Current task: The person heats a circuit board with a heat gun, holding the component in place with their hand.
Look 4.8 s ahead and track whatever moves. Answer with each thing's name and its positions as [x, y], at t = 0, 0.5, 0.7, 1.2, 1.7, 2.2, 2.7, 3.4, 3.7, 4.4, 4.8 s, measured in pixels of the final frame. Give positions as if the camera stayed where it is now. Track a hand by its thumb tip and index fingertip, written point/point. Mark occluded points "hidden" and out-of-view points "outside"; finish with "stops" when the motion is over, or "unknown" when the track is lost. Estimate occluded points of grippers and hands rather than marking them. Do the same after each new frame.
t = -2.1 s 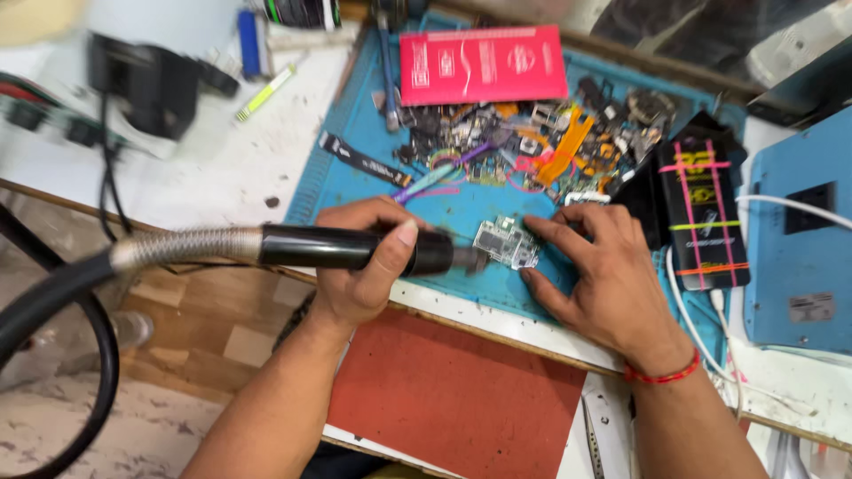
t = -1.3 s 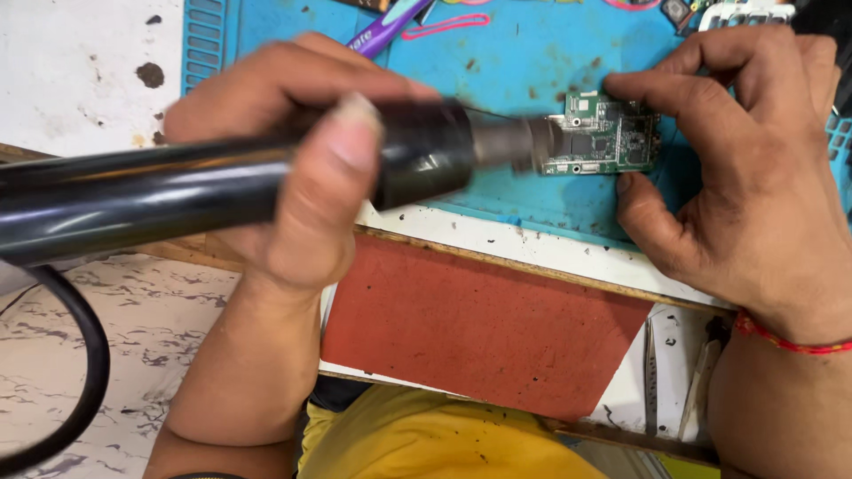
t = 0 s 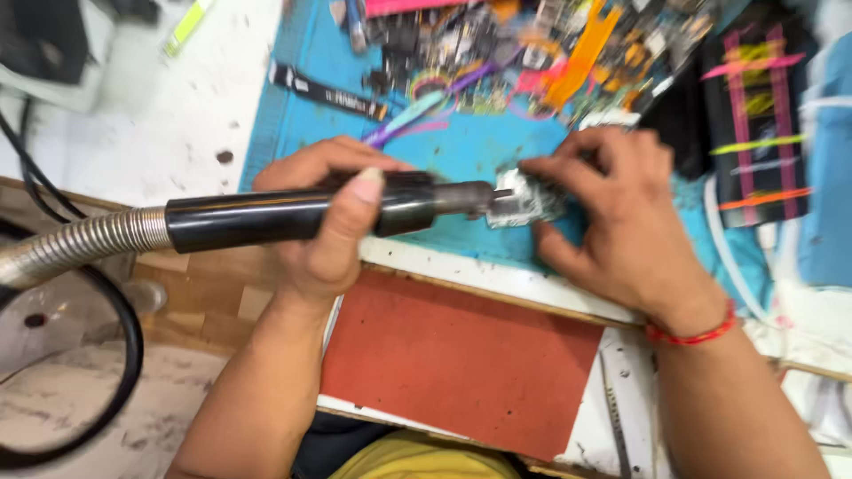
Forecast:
black heat gun with hose: [313, 213] [308, 202] [317, 220] [331, 215] [330, 215] [335, 221] [338, 222] [316, 209] [326, 225] [321, 230] [322, 219]
small green circuit board: [527, 198] [524, 201] [524, 195] [522, 192] [518, 195] [521, 196] [522, 195] [519, 193] [520, 195] [538, 216] [538, 216]
left hand: [374, 178]/[394, 173] [364, 174]/[389, 178] [383, 194]/[395, 190] [393, 192]/[398, 195] [395, 182]/[399, 179] [409, 200]/[410, 185] [408, 200]/[411, 175] [394, 195]/[404, 184] [391, 191]/[399, 181] [378, 208]/[398, 194] [391, 205]/[408, 195]
right hand: [543, 222]/[526, 162] [542, 229]/[528, 171] [543, 226]/[532, 167] [543, 225]/[535, 168] [539, 222]/[528, 166] [539, 222]/[527, 164] [540, 220]/[528, 162] [538, 220]/[530, 161] [542, 223]/[530, 165] [547, 476]/[543, 408] [520, 446]/[527, 386]

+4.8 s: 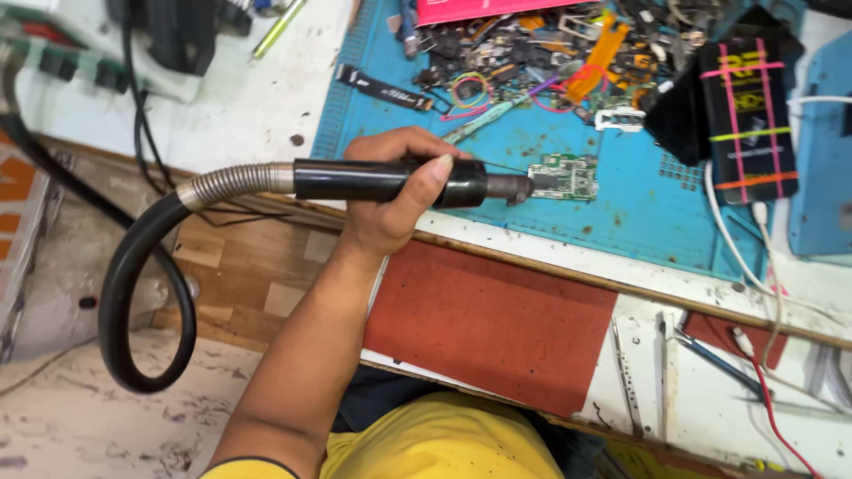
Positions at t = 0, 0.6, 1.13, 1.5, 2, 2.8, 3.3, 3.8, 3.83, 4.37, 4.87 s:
left hand: [449, 168]/[458, 166] [449, 177]/[459, 172] [450, 175]/[457, 169] [458, 168]/[459, 160] [462, 176]/[463, 158] [456, 183]/[455, 168] [440, 160]/[442, 147] [447, 165]/[452, 154] [448, 164]/[451, 152] [458, 172]/[456, 158] [462, 174]/[460, 158]
right hand: [544, 364]/[551, 309] [560, 222]/[587, 162] [570, 217]/[589, 164] [572, 213]/[590, 160] [573, 213]/[587, 158] [574, 220]/[582, 164] [577, 213]/[582, 160] [569, 212]/[574, 160] [570, 211]/[575, 160] [591, 211]/[575, 161] [575, 218]/[576, 163]

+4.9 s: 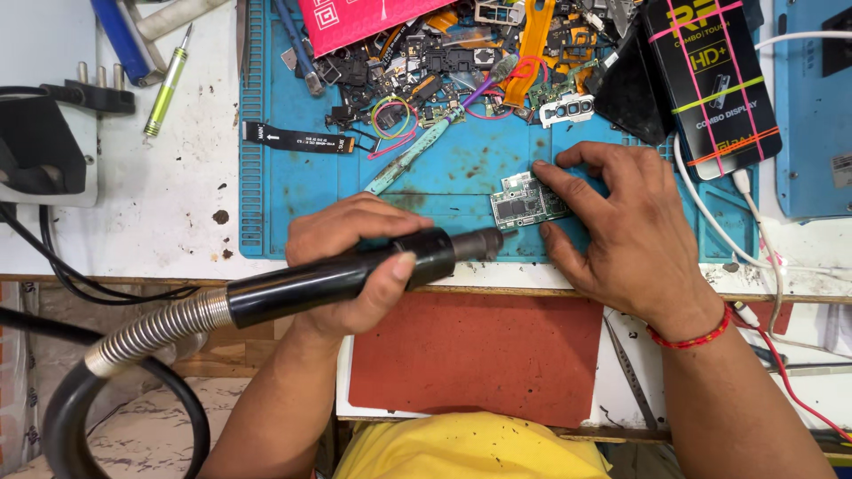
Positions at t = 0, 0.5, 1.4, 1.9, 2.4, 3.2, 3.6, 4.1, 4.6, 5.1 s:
black heat gun with hose: [346, 277] [349, 267] [353, 267] [353, 269] [364, 281] [365, 274] [361, 273] [367, 282] [336, 260] [368, 134]
left hand: [405, 242]/[402, 214] [416, 253]/[409, 216] [423, 247]/[412, 210] [422, 247]/[413, 208] [431, 262]/[424, 220] [429, 249]/[420, 208] [426, 253]/[421, 213] [437, 265]/[430, 219] [399, 236]/[405, 202] [496, 174]/[504, 143]
right hand: [551, 229]/[541, 169] [550, 229]/[541, 169] [553, 232]/[543, 173] [553, 229]/[543, 172] [551, 229]/[541, 172] [559, 221]/[552, 167] [556, 222]/[549, 168] [557, 225]/[551, 169] [553, 227]/[543, 171] [556, 233]/[558, 180]

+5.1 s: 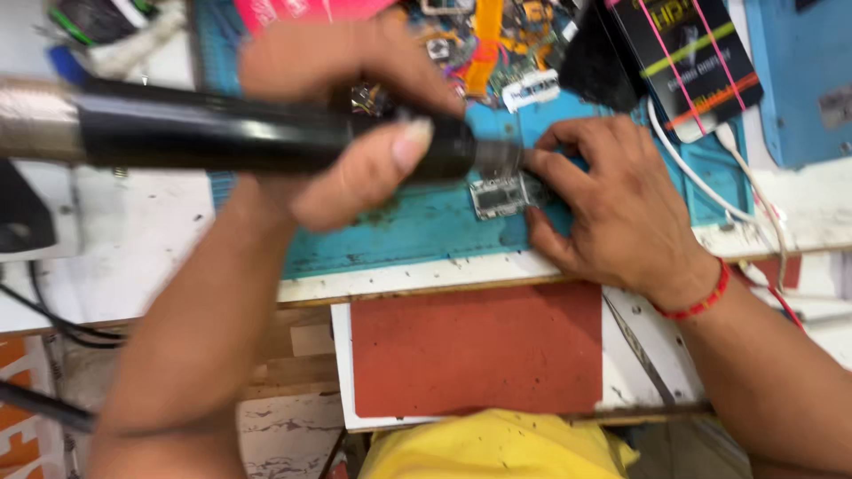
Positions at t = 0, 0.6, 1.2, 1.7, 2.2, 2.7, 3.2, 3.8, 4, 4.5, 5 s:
black heat gun with hose: [282, 136] [303, 154] [309, 130] [309, 126] [306, 159] [298, 150] [302, 164] [296, 165] [296, 158] [301, 156] [279, 158]
left hand: [417, 157]/[433, 126] [401, 163]/[410, 130] [418, 170]/[419, 153] [422, 170]/[416, 151] [417, 165]/[420, 145] [415, 165]/[416, 131] [425, 174]/[425, 139] [408, 175]/[413, 147] [414, 180]/[413, 144] [425, 170]/[426, 138] [417, 176]/[415, 144]

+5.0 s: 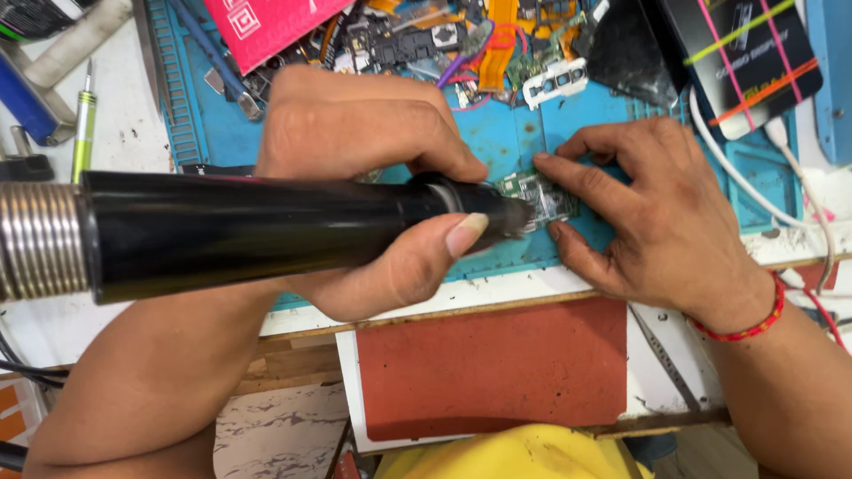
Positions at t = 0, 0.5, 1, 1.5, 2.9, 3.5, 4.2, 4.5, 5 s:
black heat gun with hose: [293, 229] [285, 215] [296, 235] [320, 229] [306, 245] [317, 210] [333, 219] [322, 207] [333, 229]
left hand: [464, 241]/[453, 193] [455, 240]/[454, 194] [448, 253]/[453, 212] [463, 238]/[466, 199] [456, 245]/[462, 195] [460, 241]/[458, 199] [467, 226]/[455, 176] [465, 200]/[451, 150] [469, 210]/[461, 166]
right hand: [559, 227]/[544, 164] [571, 210]/[532, 150] [557, 223]/[533, 156] [564, 224]/[532, 164] [565, 227]/[539, 160] stops

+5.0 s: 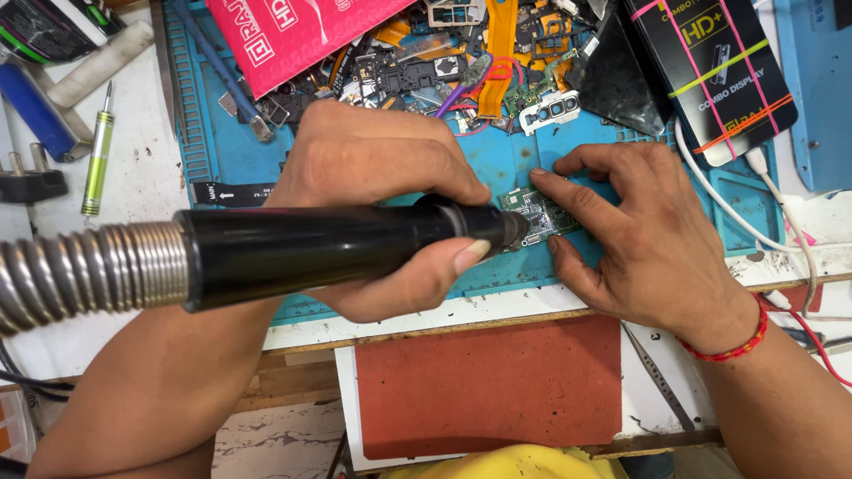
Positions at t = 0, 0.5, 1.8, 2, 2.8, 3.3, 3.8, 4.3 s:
black heat gun with hose: [343, 246] [326, 250] [341, 225] [351, 208] [340, 202] [370, 342] [331, 343] [327, 349]
left hand: [470, 229]/[462, 188] [465, 238]/[457, 183] [469, 250]/[467, 194] [477, 237]/[477, 174] [460, 203]/[454, 150] [432, 293]/[426, 252] [377, 315]/[388, 276] [377, 312]/[391, 269]
right hand: [558, 242]/[537, 178] [557, 241]/[539, 177] [558, 236]/[557, 150] [556, 235]/[558, 142] [560, 237]/[551, 157] [550, 233]/[537, 173] [562, 229]/[528, 185] [560, 223]/[527, 178]

